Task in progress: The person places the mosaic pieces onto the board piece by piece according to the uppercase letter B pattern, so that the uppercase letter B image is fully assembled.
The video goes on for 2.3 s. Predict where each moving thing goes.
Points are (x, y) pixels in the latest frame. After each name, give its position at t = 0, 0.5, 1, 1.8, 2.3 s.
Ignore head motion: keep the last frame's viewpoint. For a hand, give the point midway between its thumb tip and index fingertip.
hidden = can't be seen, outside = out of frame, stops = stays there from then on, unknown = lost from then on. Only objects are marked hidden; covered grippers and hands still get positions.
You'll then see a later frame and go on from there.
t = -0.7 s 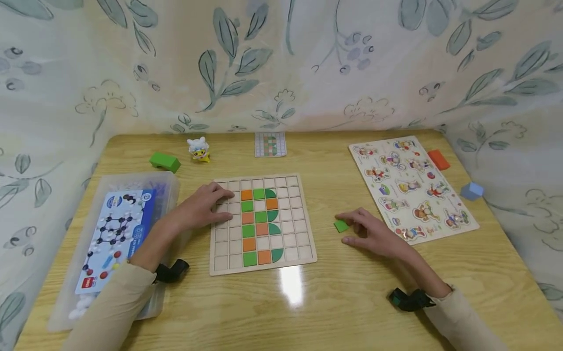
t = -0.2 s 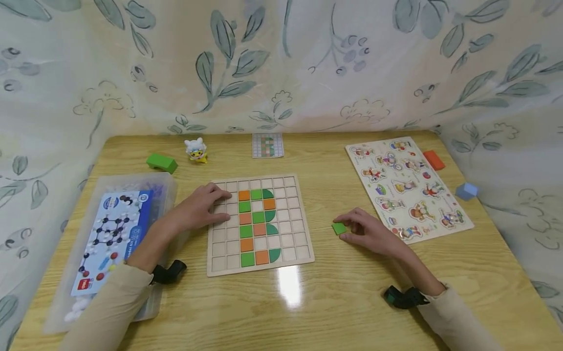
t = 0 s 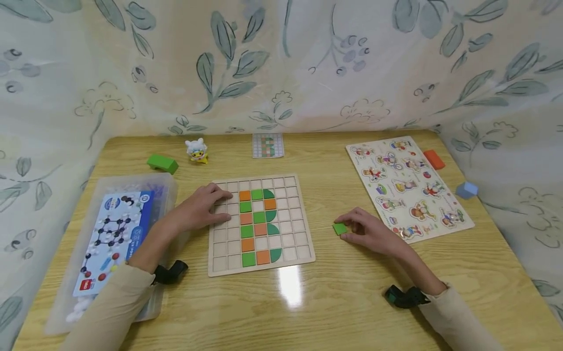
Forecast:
green square mosaic tile: (340, 229) (340, 230) (340, 230) (278, 245) (273, 240)
right hand: (340, 231) (341, 231) (340, 232) (280, 249) (275, 247)

